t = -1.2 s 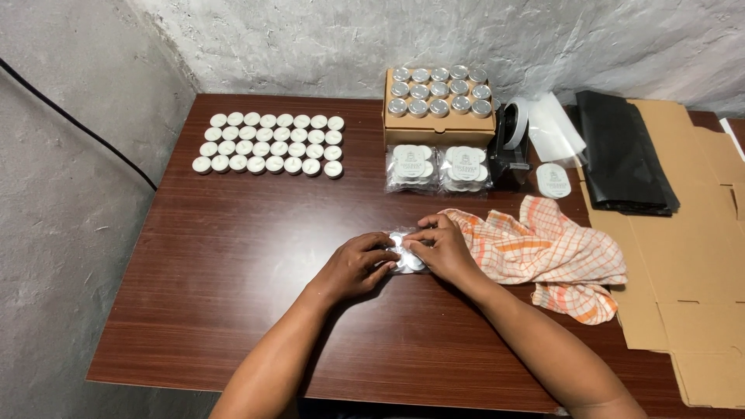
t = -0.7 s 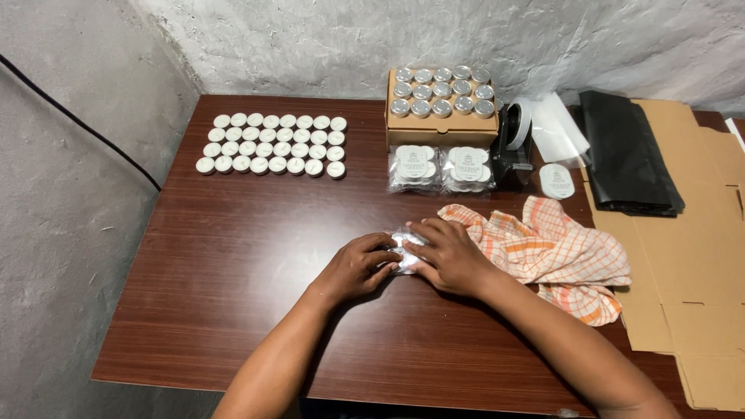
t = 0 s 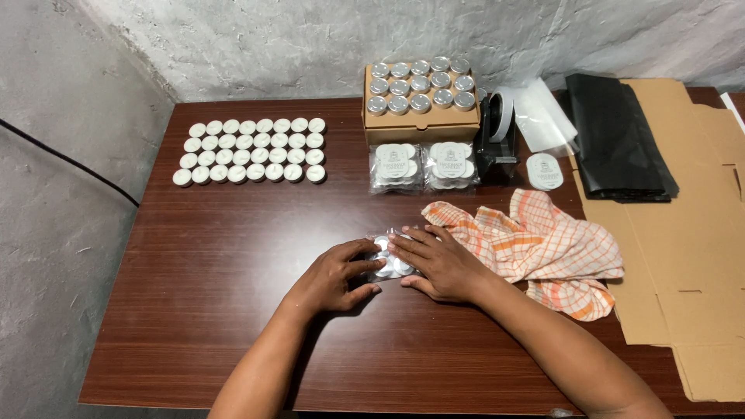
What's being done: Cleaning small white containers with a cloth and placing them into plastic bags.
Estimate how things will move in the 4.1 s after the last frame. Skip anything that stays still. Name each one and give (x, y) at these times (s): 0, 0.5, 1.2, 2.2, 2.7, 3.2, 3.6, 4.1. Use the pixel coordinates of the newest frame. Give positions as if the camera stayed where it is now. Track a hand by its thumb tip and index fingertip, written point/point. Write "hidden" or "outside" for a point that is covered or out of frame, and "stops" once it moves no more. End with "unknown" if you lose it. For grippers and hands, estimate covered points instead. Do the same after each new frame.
clear plastic bag of white tealights with label: (390, 256) (388, 255) (397, 248) (401, 242) (399, 222) (444, 152) (455, 151) (453, 155)
orange and white checked cloth: (540, 249) (540, 249) (540, 249) (540, 249) (546, 239) (544, 240) (555, 242) (556, 243)
left hand: (378, 287)/(381, 267) (377, 273)/(382, 256) (382, 247)/(383, 236) (387, 257)/(379, 231) (387, 234)/(378, 212) (438, 162)/(422, 148) (452, 158)/(438, 146) (443, 159)/(426, 144)
right hand: (401, 285)/(390, 250) (405, 273)/(395, 249) (415, 250)/(411, 236) (419, 242)/(418, 222) (470, 256)/(469, 237) (483, 268)/(479, 250) (499, 264)/(496, 246) (500, 267)/(498, 250)

